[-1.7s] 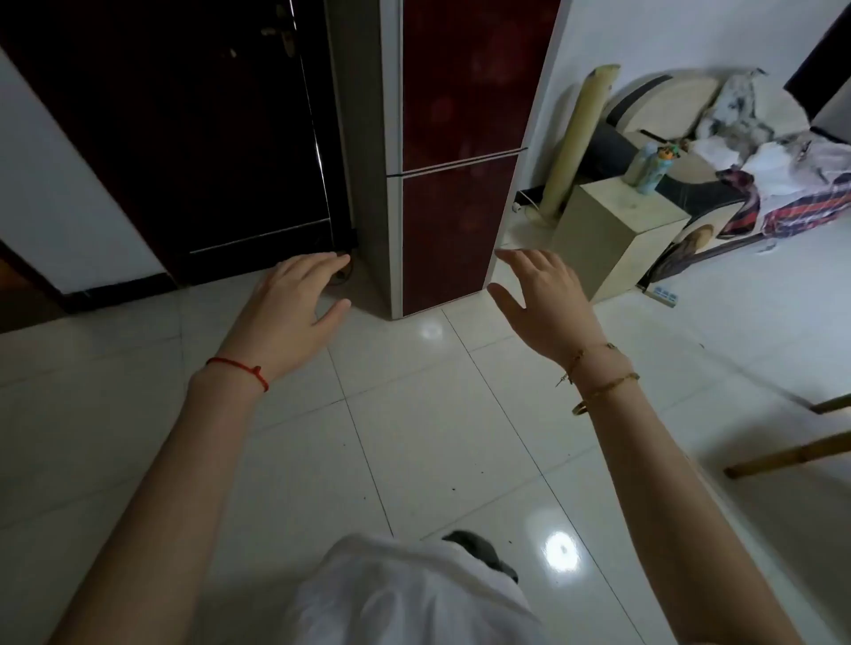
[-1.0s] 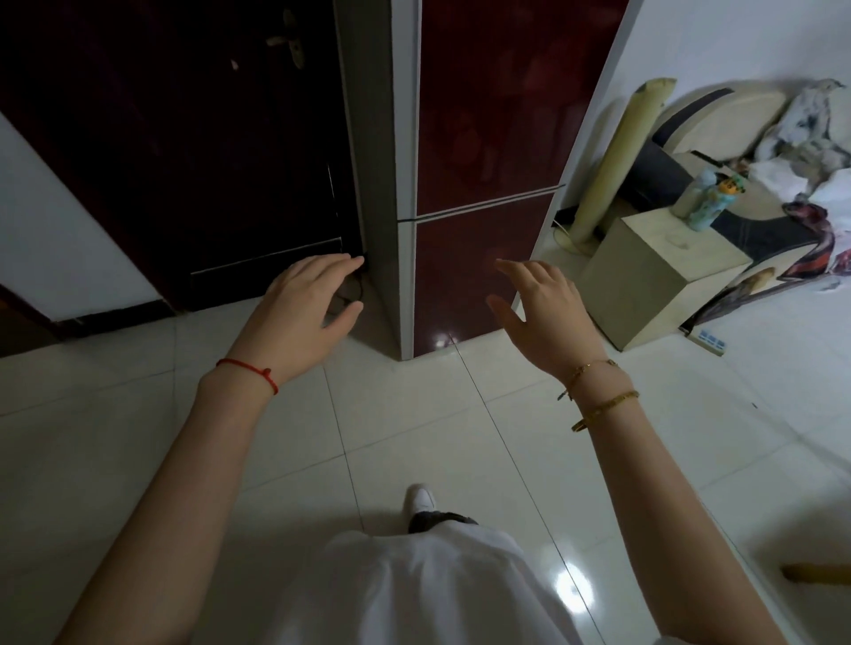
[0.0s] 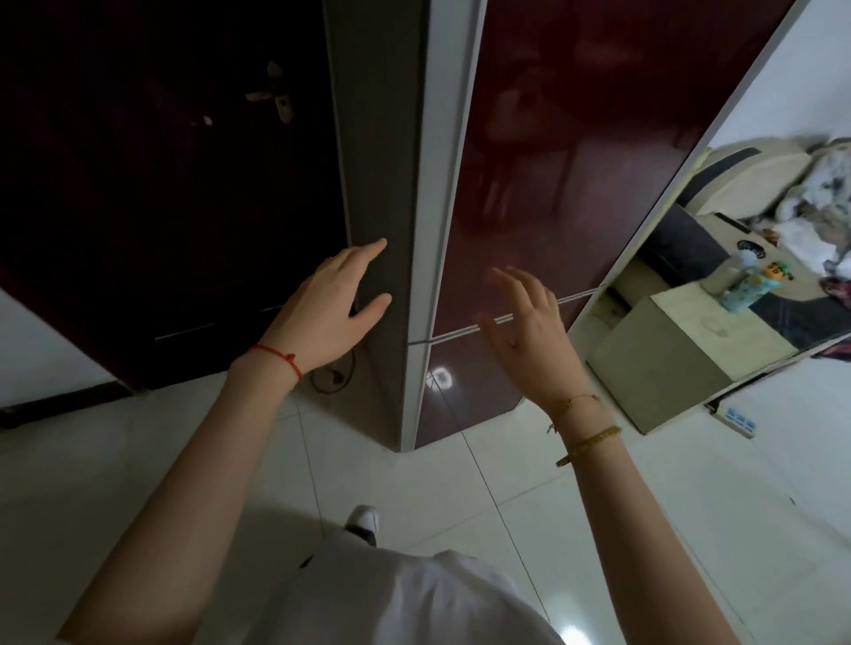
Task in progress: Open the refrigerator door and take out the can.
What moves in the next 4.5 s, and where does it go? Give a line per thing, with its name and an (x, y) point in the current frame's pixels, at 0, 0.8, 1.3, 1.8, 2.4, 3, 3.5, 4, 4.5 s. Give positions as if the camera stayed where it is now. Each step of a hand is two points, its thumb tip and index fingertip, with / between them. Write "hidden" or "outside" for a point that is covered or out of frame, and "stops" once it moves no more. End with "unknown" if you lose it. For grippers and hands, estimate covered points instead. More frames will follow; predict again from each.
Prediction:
dark red upper refrigerator door: (585, 146) (591, 140) (588, 142) (590, 152) (673, 205) (739, 238) (778, 229) (813, 210) (820, 175)
left hand: (390, 294)/(384, 234) (414, 124)/(417, 102) (417, 120)/(419, 105) (428, 135)/(433, 117) (550, 216)/(575, 194) (618, 281)/(651, 215) (738, 328)/(792, 268) outside outside
right hand: (481, 315)/(495, 271) (424, 216)/(465, 169) (419, 213)/(464, 167) (422, 225)/(482, 192) (542, 298)/(597, 276) (675, 363)/(758, 344) (839, 414)/outside outside outside

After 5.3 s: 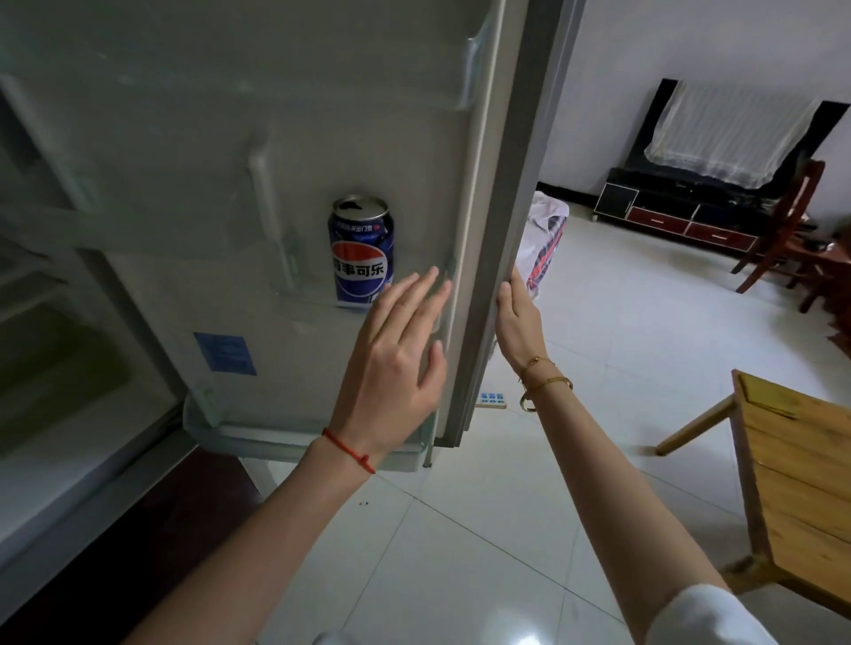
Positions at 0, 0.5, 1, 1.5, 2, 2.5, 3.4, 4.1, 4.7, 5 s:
dark red upper refrigerator door: (299, 199) (330, 175) (388, 171) (417, 154) (464, 180) (514, 227) outside hidden hidden hidden
blue Pepsi can: (362, 251) (362, 251) (381, 221) (395, 197) (449, 241) (479, 349) outside hidden hidden hidden
left hand: (435, 335)/(439, 276) (400, 235)/(342, 192) (409, 220)/(354, 195) (421, 194)/(357, 169) (471, 237)/(417, 208) (506, 344)/(437, 317) outside unknown
right hand: (503, 281)/(505, 256) (498, 252)/(488, 245) (498, 240)/(487, 228) (499, 241)/(483, 235) (502, 257)/(486, 246) (513, 298)/(496, 280) (417, 561)/(413, 474) outside outside outside

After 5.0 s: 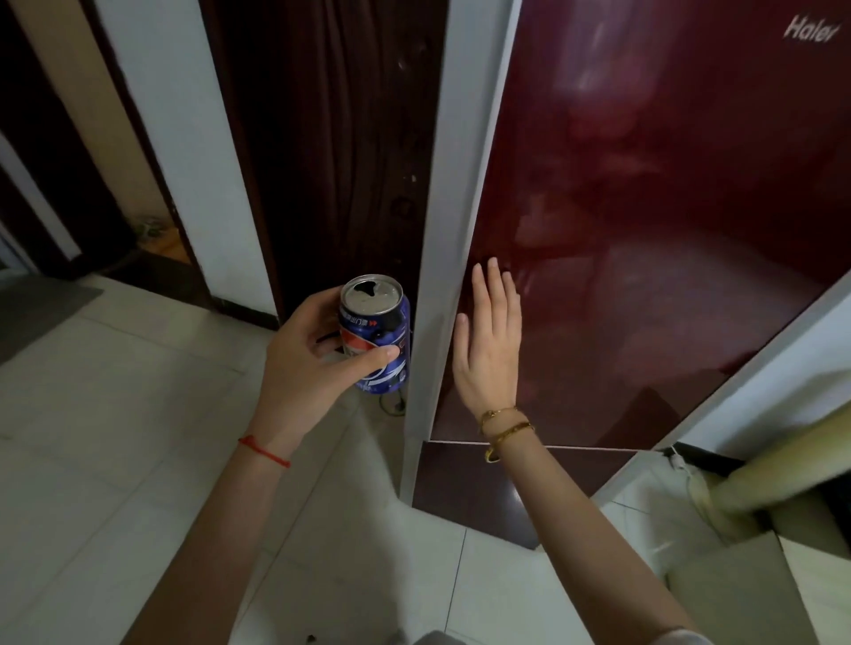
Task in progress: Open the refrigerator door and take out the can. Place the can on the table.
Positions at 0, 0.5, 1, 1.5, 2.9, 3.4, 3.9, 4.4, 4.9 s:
dark red upper refrigerator door: (638, 219) (574, 172) (494, 164) (494, 164) (494, 164) hidden hidden hidden hidden
blue Pepsi can: (375, 334) (370, 278) (364, 254) (393, 290) outside hidden hidden hidden hidden
left hand: (391, 357)/(365, 296) (383, 294)/(366, 244) (372, 272)/(366, 220) (392, 312)/(401, 260) outside unknown
right hand: (470, 313)/(484, 269) (469, 262)/(485, 230) (468, 248)/(482, 231) (442, 336)/(411, 342) outside unknown

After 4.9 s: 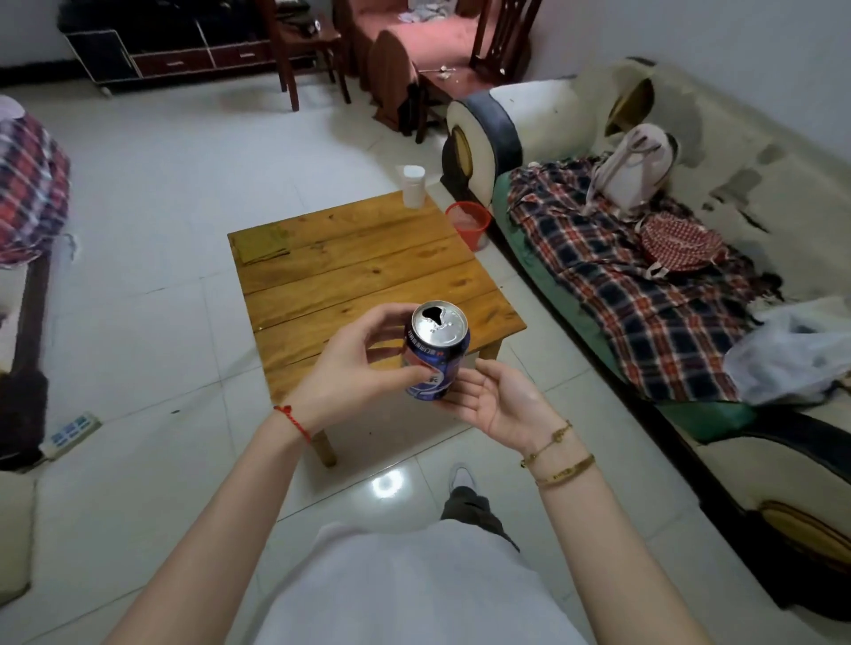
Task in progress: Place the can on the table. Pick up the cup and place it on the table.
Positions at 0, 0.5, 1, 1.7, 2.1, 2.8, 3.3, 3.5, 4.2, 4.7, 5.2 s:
blue Pepsi can: (435, 350) (499, 229) (451, 190) (419, 203) (416, 236) (421, 273) stops
left hand: (432, 377)/(426, 309) (508, 244)/(484, 203) (464, 199)/(438, 169) (427, 212)/(409, 191) (424, 243)/(405, 229) (430, 275)/(412, 262) (423, 283)/(398, 267) (412, 280)/(394, 266) (395, 271)/(375, 256) (307, 362)/(276, 354) (69, 613)/(11, 611)
right hand: (468, 366)/(438, 379) (518, 249)/(499, 264) (472, 212)/(456, 219) (442, 209)/(439, 203) (438, 246)/(425, 247) (436, 282)/(428, 277) (442, 284)/(442, 272) (448, 271)/(447, 258) (440, 246)/(429, 232) (355, 291)/(337, 277) (160, 443)/(132, 423)

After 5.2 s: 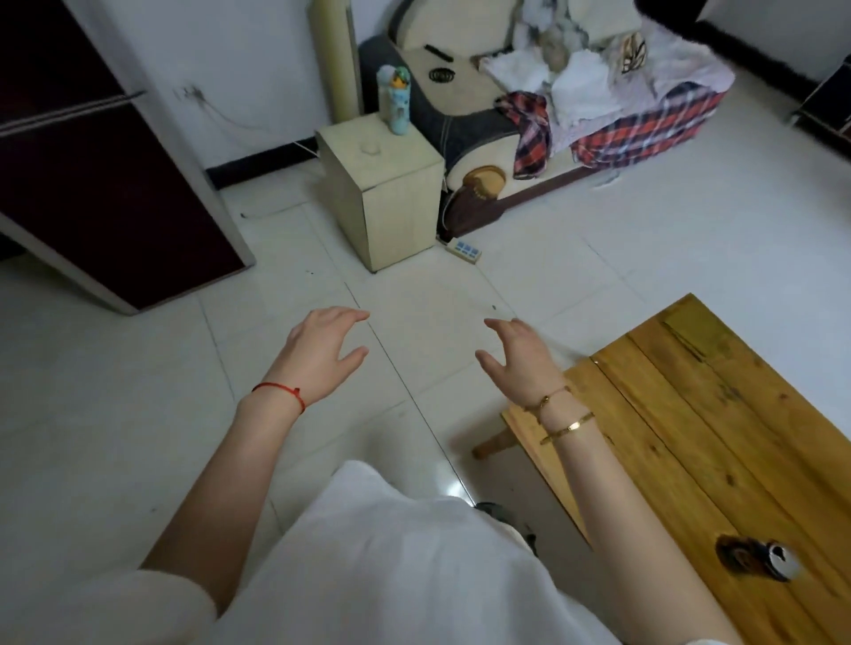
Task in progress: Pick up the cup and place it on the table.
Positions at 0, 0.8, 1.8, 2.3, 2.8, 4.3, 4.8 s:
clear plastic cup: (371, 146) (371, 146) (371, 146) (371, 146) (371, 146) (371, 126) (360, 73)
left hand: (363, 347)/(364, 313) (240, 183)/(238, 162) (206, 25)/(214, 14) (262, 20)/(274, 16) (314, 45)/(323, 38) (366, 116)/(372, 109) (343, 49)/(357, 46)
right hand: (478, 350)/(489, 321) (346, 176)/(352, 160) (278, 49)/(290, 45) (314, 56)/(329, 58) (366, 74)/(370, 80) (379, 132)/(375, 135) (357, 71)/(352, 69)

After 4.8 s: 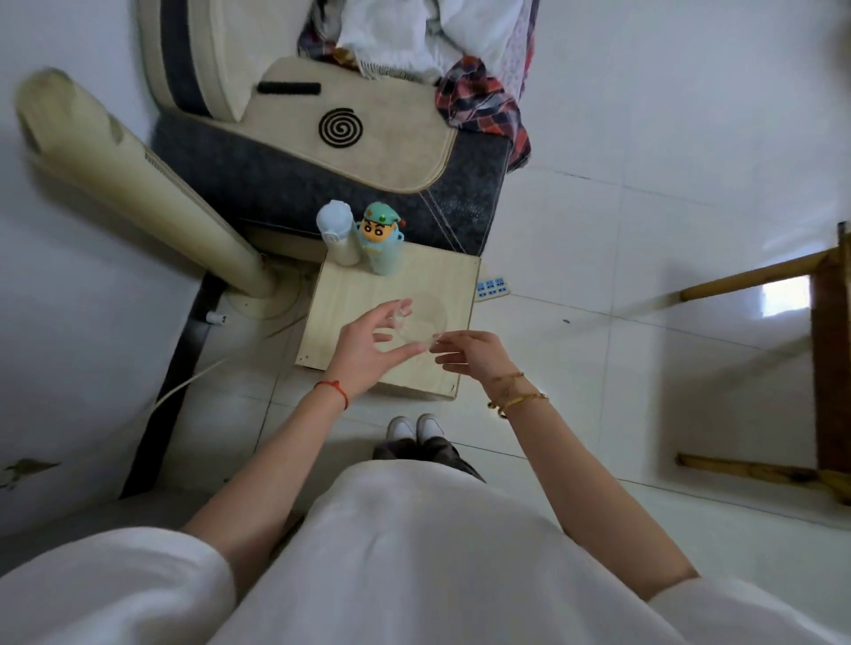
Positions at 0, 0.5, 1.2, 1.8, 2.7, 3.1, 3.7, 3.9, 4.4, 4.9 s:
clear plastic cup: (419, 321) (497, 367) (787, 619) outside outside outside outside outside outside outside
left hand: (425, 346)/(408, 301) (501, 414)/(498, 351) outside outside outside outside outside outside outside outside
right hand: (449, 340)/(434, 343) (530, 408)/(509, 402) outside outside outside outside outside outside outside outside

